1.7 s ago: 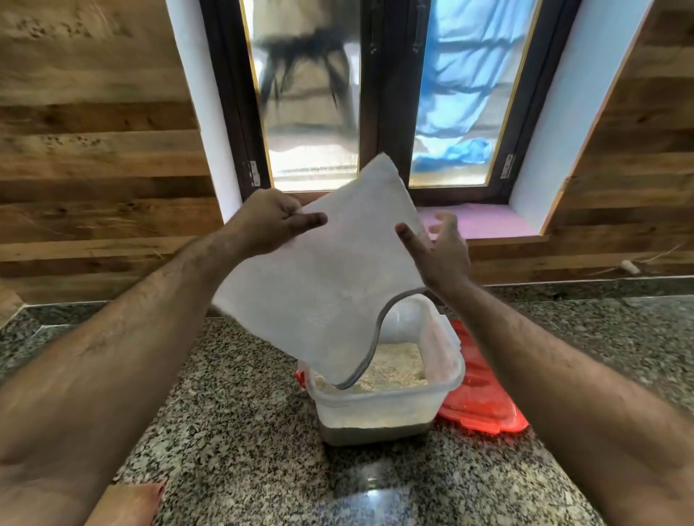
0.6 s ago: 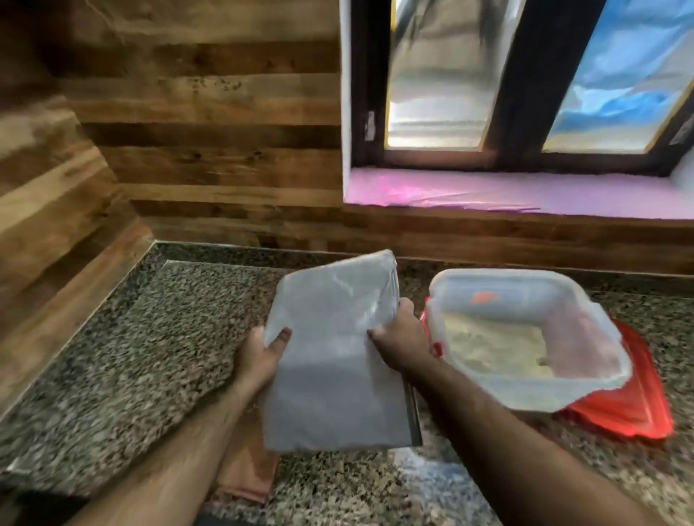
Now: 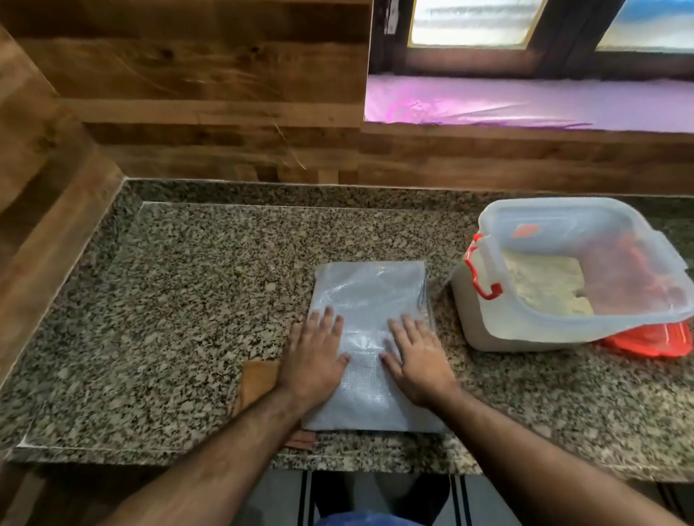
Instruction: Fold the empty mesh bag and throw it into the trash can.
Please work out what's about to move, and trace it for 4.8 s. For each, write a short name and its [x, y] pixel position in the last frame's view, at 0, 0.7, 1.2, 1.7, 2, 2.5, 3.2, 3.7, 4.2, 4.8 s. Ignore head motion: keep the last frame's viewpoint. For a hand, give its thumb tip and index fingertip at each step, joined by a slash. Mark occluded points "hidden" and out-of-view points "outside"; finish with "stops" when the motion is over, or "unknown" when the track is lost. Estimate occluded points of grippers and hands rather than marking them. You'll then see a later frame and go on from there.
white mesh bag: [371, 345] [372, 340] [412, 338] stops
red plastic box lid: [648, 336] [648, 336] [648, 336] [648, 336] [659, 297] outside [613, 226] [586, 257] [575, 262] [579, 259]
left hand: [352, 349]/[337, 308] [367, 355]/[357, 318] [518, 234]/[522, 222] [672, 297]/[598, 305] [674, 295]/[595, 305] [690, 291]/[600, 303] [570, 210]/[504, 190] [549, 243]/[481, 229] [538, 223]/[500, 240] [525, 223]/[490, 244]
right hand: [380, 350]/[393, 316] [374, 375]/[384, 327] [562, 240]/[546, 223] [675, 292]/[666, 283] [610, 347]/[622, 346] outside [672, 193]/[647, 213] [637, 233]/[639, 237] [645, 231]/[622, 242] [637, 231]/[663, 243]

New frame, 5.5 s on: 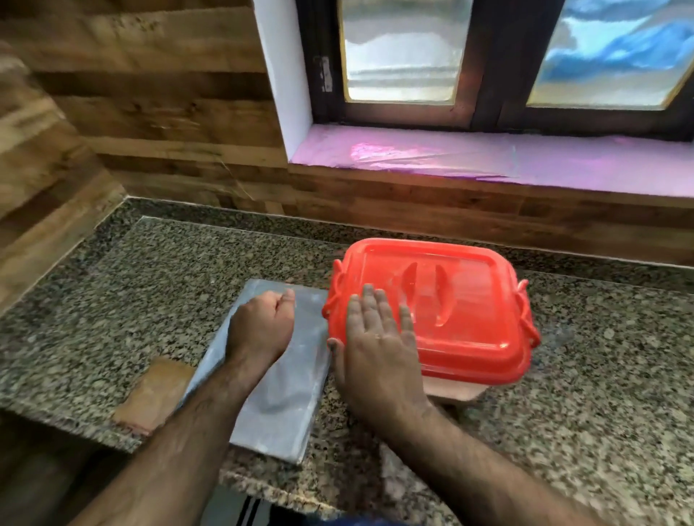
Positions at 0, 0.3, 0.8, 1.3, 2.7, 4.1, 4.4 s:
white mesh bag: [276, 380] [276, 380] [262, 368] [263, 351] [244, 361] [237, 326] [246, 336]
left hand: [286, 288]/[284, 314] [239, 311]/[230, 328] [227, 337]/[225, 336] [219, 327]/[229, 318] [210, 319]/[217, 319] [228, 306]/[242, 302] [219, 322]/[240, 309]
right hand: [333, 339]/[355, 296] [257, 356]/[256, 324] [312, 360]/[335, 343] [301, 361]/[326, 361] [315, 329]/[298, 343] [264, 337]/[264, 326] [273, 354]/[280, 326]

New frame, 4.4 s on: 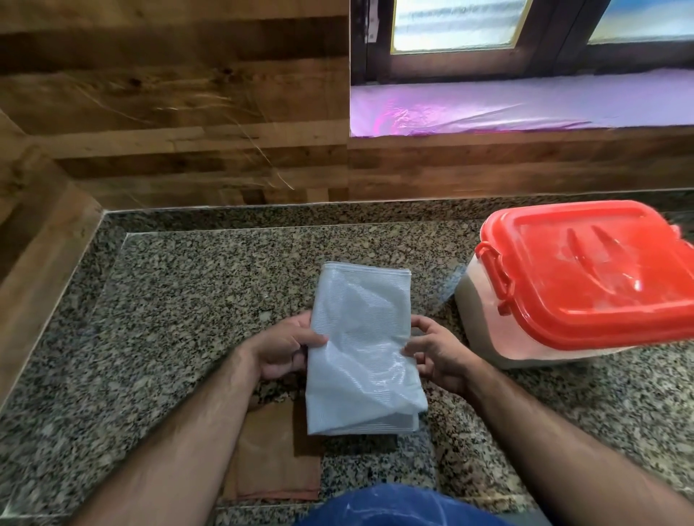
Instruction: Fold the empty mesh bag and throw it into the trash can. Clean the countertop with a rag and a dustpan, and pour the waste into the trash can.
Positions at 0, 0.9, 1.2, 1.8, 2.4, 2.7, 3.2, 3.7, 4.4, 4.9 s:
white mesh bag: [362, 349] [354, 377] [326, 373] outside outside outside outside outside outside outside
blue dustpan: hidden hidden hidden outside outside outside outside [248, 525] outside outside
left hand: [328, 343]/[339, 321] [321, 333]/[326, 320] [252, 367]/[287, 368] outside outside outside outside outside outside outside
right hand: [403, 361]/[393, 329] [382, 368]/[376, 352] [354, 373]/[345, 353] outside outside outside outside outside outside outside

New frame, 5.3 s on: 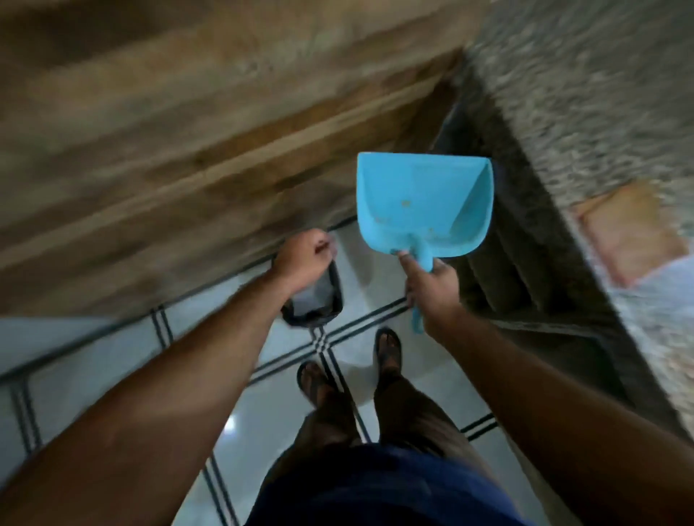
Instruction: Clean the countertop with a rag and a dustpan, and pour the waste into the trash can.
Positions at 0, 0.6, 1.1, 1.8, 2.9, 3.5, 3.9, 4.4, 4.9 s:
orange rag: [631, 232] [631, 232] [626, 230] outside outside outside [692, 321] outside outside
blue dustpan: [424, 205] outside outside outside [622, 511] [604, 470] [593, 456] [590, 457] [595, 463]
left hand: [335, 251]/[336, 254] [662, 249]/[654, 237] [639, 274]/[640, 215] outside outside outside [686, 343]/outside outside outside
right hand: [402, 253]/[405, 270] outside outside outside outside outside outside outside outside

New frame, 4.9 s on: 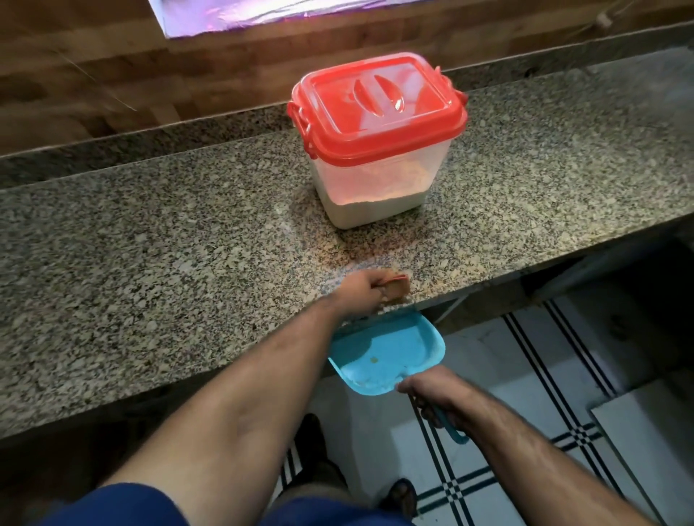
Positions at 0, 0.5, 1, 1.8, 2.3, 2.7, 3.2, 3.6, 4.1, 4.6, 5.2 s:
orange rag: [395, 287] [235, 307] [385, 287] [329, 292] [399, 287] [374, 327] [183, 489] outside outside outside outside
blue dustpan: [386, 352] [389, 361] [390, 355] [403, 357] [419, 363] [412, 388] [270, 501] outside outside outside outside
left hand: [383, 290]/[398, 286] [260, 322]/[245, 321] [379, 288]/[386, 285] [322, 297]/[322, 294] [398, 284]/[407, 295] [352, 323]/[367, 305] [153, 482]/[159, 477] outside outside outside outside
right hand: [401, 388]/[405, 385] [405, 391]/[409, 391] [405, 387]/[409, 386] [420, 389]/[423, 385] [427, 398]/[430, 394] [436, 424]/[436, 421] [331, 490]/[336, 482] outside outside outside outside

